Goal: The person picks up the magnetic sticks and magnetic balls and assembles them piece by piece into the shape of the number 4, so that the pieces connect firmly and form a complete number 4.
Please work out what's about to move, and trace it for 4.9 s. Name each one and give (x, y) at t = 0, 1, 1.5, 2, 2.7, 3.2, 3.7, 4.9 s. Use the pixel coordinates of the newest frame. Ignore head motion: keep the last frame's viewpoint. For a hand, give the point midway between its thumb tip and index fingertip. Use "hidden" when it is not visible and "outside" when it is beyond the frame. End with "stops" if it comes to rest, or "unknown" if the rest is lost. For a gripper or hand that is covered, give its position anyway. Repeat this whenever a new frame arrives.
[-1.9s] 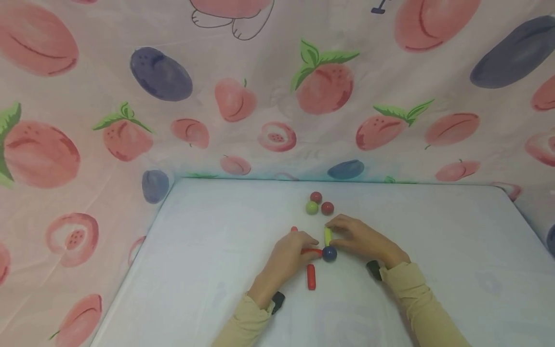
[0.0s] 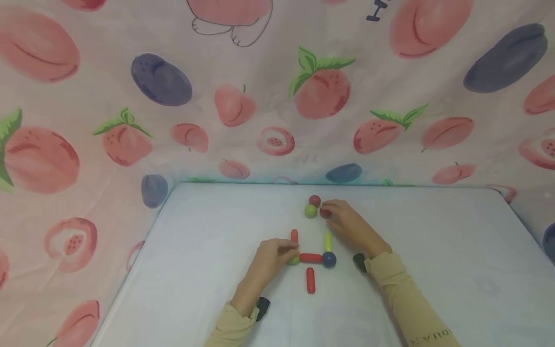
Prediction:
red magnetic ball: (325, 212) (326, 215) (322, 214) (314, 216) (302, 217) (299, 218) (295, 222) (291, 225)
right hand: (325, 216) (323, 216) (320, 215) (313, 217) (301, 220) (297, 220) (293, 224) (292, 225)

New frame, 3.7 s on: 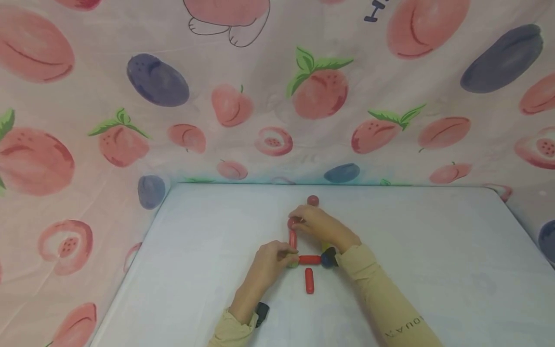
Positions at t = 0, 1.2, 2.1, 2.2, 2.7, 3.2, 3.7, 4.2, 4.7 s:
left hand: (299, 256) (299, 255) (298, 254) (298, 254) (301, 252) (313, 253) (319, 255) (325, 257) (328, 259)
right hand: (292, 224) (290, 225) (302, 213) (304, 211) (309, 205) (312, 204) (315, 203) (317, 205) (318, 208)

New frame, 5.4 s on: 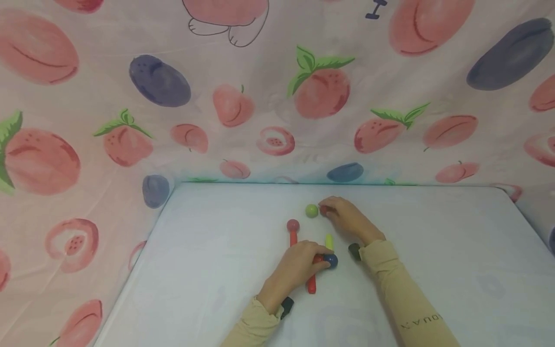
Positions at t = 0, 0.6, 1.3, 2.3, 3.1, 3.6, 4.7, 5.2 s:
red magnetic ball: (324, 210) (326, 215) (326, 222) (322, 224) (321, 223) (321, 223) (318, 220) (318, 220)
yellow magnetic stick: (330, 243) (330, 243) (330, 243) (325, 240) (324, 238) (323, 237) (321, 233) (321, 233)
blue magnetic ball: (330, 260) (330, 259) (330, 259) (329, 258) (327, 256) (327, 257) (323, 253) (323, 251)
left hand: (331, 260) (331, 257) (331, 258) (328, 257) (326, 255) (326, 254) (322, 250) (323, 250)
right hand: (323, 210) (325, 214) (324, 223) (320, 224) (321, 226) (324, 233) (327, 257) (321, 269)

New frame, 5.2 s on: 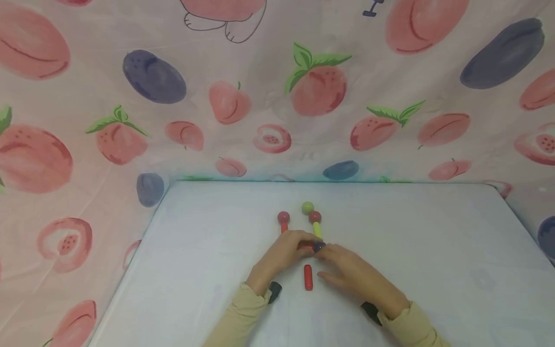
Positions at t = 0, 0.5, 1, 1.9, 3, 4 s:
red magnetic stick: (308, 278) (308, 278) (308, 277) (316, 274) (322, 267) (322, 269)
right hand: (318, 266) (311, 277) (309, 278) (317, 274) (324, 267) (325, 256)

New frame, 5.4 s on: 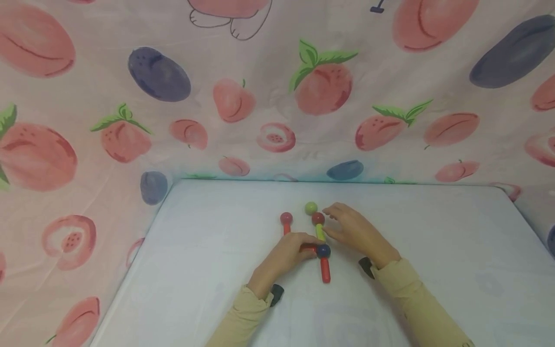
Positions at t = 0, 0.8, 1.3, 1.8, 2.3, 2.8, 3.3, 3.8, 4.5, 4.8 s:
green magnetic ball: (311, 208) (311, 208) (310, 207) (310, 207) (309, 208) (311, 207) (315, 209) (317, 215) (326, 220) (328, 224)
right hand: (324, 221) (315, 211) (312, 209) (310, 207) (308, 206) (312, 207) (313, 211) (316, 216) (324, 223) (328, 227)

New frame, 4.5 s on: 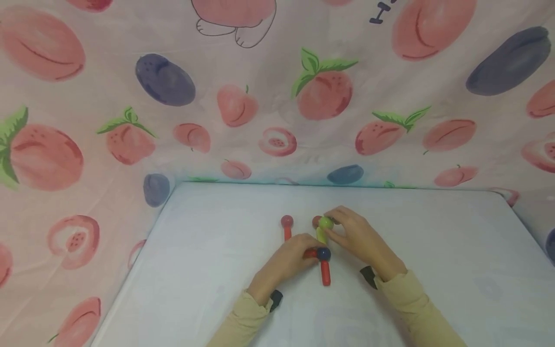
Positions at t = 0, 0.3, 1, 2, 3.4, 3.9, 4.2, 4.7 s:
green magnetic ball: (326, 223) (329, 226) (333, 236) (338, 255) (334, 286) (333, 291) stops
left hand: (323, 255) (325, 256) (327, 264) stops
right hand: (325, 226) (328, 230) (332, 239) (336, 259) (333, 289) (331, 293) stops

